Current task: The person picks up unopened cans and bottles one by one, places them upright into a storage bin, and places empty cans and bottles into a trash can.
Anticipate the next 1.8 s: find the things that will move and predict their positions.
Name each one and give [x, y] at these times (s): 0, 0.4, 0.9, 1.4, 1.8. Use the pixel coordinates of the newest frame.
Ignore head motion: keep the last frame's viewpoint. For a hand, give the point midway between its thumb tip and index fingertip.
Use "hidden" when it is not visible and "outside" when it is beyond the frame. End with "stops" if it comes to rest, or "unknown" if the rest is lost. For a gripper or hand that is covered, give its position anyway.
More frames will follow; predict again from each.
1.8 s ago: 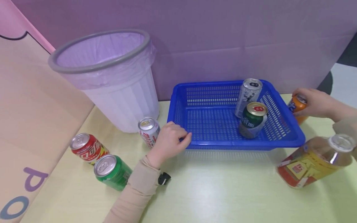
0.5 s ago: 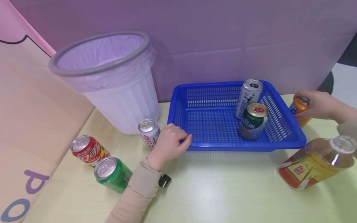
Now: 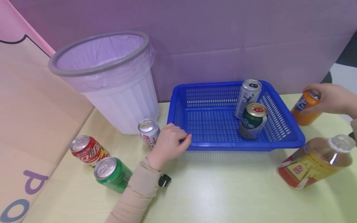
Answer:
orange Fanta can: [307, 108] [309, 105] [312, 97] [312, 89] [309, 76]
right hand: [303, 103] [306, 101] [310, 92] [313, 83] [308, 67]

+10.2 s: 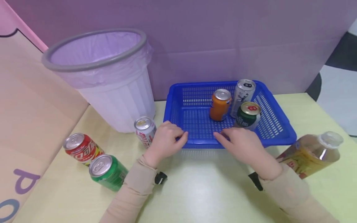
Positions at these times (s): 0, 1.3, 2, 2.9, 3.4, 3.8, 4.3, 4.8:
silver can with red lettering: [146, 132] [146, 132] [146, 132] [152, 134] [152, 134] [153, 134] [155, 130] [151, 124]
left hand: [183, 138] [183, 139] [160, 114] [154, 123] [154, 124] [156, 124] [156, 121] [151, 116]

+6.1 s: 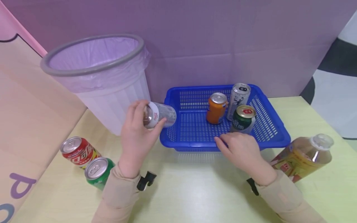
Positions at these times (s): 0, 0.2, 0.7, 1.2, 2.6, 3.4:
silver can with red lettering: [160, 115] [164, 116] [180, 125] [188, 127] [209, 121] [211, 124]
left hand: [157, 111] [162, 112] [179, 120] [190, 121] [218, 111] [223, 116]

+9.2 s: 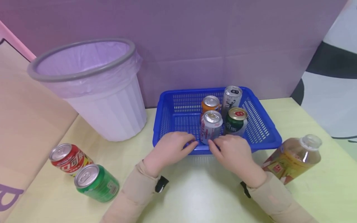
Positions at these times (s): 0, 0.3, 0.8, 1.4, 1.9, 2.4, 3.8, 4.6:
left hand: [197, 144] [193, 146] [190, 143] [172, 144] [145, 146] [131, 159] [107, 182] [105, 184]

